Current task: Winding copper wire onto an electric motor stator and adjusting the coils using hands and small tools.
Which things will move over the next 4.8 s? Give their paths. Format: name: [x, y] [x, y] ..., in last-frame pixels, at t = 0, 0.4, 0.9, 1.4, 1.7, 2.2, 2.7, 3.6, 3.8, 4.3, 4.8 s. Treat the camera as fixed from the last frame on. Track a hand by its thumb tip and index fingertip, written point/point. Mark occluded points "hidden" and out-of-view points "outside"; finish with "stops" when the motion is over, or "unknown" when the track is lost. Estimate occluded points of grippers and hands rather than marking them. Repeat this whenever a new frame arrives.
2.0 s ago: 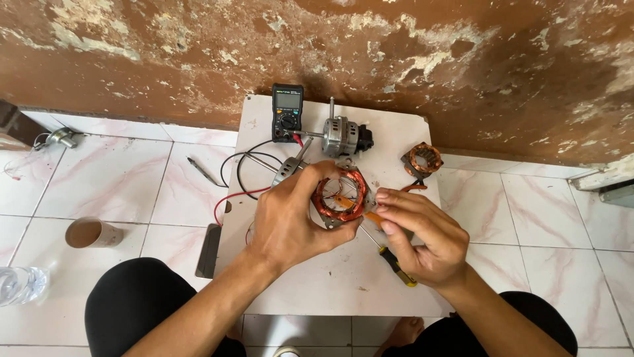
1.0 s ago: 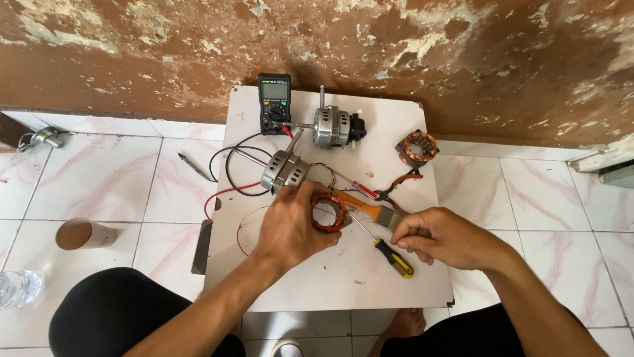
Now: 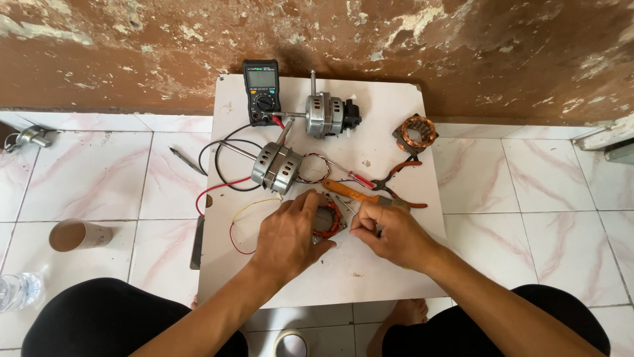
left hand: [326, 245]/[322, 205] [323, 244]/[324, 214] [336, 239]/[335, 220] [340, 236]/[336, 236] [327, 240]/[323, 239] [334, 239]/[327, 233] [341, 243]/[340, 238] [316, 229]/[321, 216] stops
right hand: [358, 230]/[373, 230] [354, 223]/[371, 236] [357, 231]/[379, 228] [361, 231]/[383, 220] [376, 220]/[386, 183] [359, 251]/[353, 247] [357, 249]/[353, 242] [372, 225]/[374, 232] [367, 226]/[368, 233] [366, 229]/[366, 236] [357, 236]/[358, 245]

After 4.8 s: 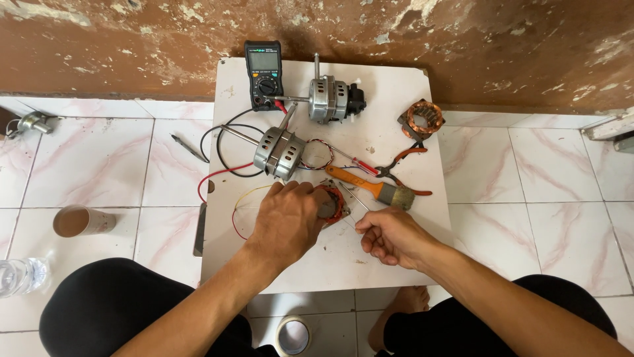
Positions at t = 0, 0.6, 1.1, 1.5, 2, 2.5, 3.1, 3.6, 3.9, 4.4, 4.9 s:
left hand: [318, 220]/[319, 204] [316, 217]/[316, 204] [319, 215]/[318, 207] [319, 215]/[316, 208] [318, 214]/[316, 207] [316, 213]/[316, 206] [317, 214]/[316, 208] [322, 216]/[321, 210] [322, 217]/[323, 210] [324, 215]/[324, 211] [326, 205]/[323, 207]
right hand: [361, 224]/[361, 232] [367, 216]/[363, 224] [358, 221]/[356, 229] [357, 219]/[355, 226] [351, 234]/[357, 221] [365, 225]/[360, 222] [362, 223]/[360, 226] [359, 221]/[360, 225] [359, 220]/[358, 223] [361, 218]/[357, 220] [358, 218]/[356, 217]

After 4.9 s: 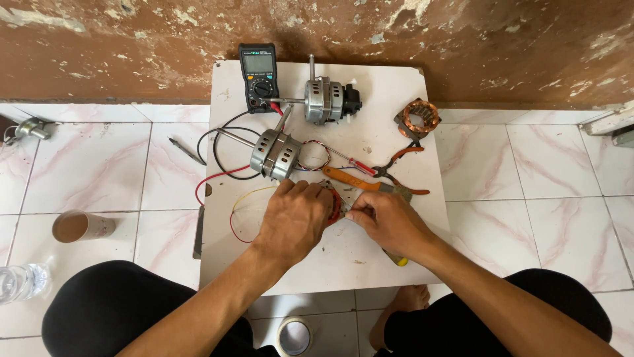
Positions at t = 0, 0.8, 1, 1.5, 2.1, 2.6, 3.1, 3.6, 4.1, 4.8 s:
left hand: [323, 204]/[320, 206] [335, 232]/[339, 178] [332, 235]/[335, 182] [327, 230]/[335, 185] [329, 228]/[339, 192] [332, 230]/[342, 183] [330, 223]/[330, 215] [325, 241]/[324, 227] [323, 241]/[336, 209] [308, 212]/[304, 224]
right hand: [355, 216]/[354, 215] [382, 171]/[372, 198] [418, 151]/[408, 179] [461, 148]/[468, 173] [444, 169]/[456, 189] [434, 168]/[446, 188] [423, 166]/[414, 178] [376, 197]/[365, 193] [363, 215]/[360, 216] [356, 221]/[350, 216]

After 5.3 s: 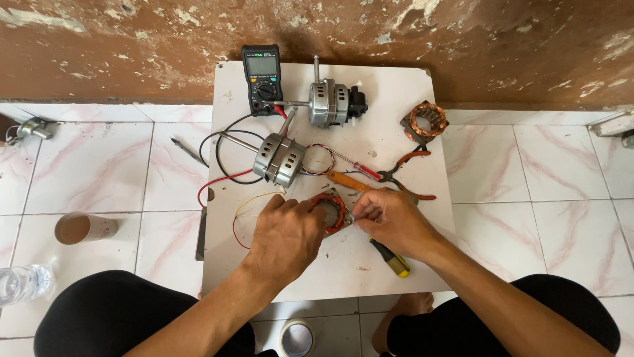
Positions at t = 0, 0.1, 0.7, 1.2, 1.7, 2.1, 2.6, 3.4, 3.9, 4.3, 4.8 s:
left hand: [316, 220]/[314, 223] [316, 220]/[314, 223] [317, 221]/[317, 221] [315, 222]/[316, 221] [319, 222]/[318, 220] [327, 222]/[321, 221] [325, 224]/[320, 220] [326, 221]/[320, 221] [324, 225]/[319, 220] [321, 224]/[317, 227] [324, 234]/[320, 224]
right hand: [362, 224]/[356, 217] [362, 224]/[356, 217] [360, 220]/[369, 218] [362, 223]/[365, 221] [361, 218]/[371, 219] [361, 221]/[370, 224] [360, 218]/[373, 224] [360, 222]/[360, 223] [363, 217]/[359, 215] [360, 218]/[360, 218] [360, 217]/[362, 221]

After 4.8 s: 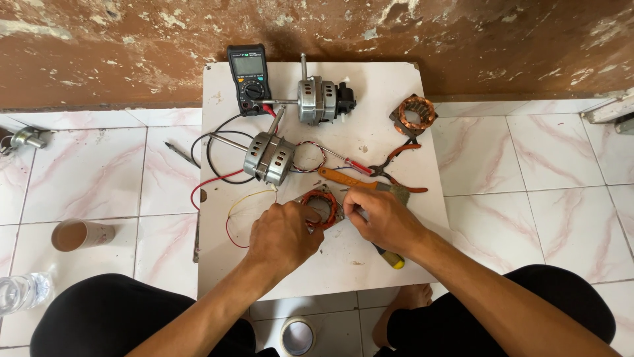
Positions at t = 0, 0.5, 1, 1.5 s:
right hand: [351, 213]/[352, 217] [340, 217]/[340, 217] [329, 219]/[336, 225] [328, 214]/[334, 218]

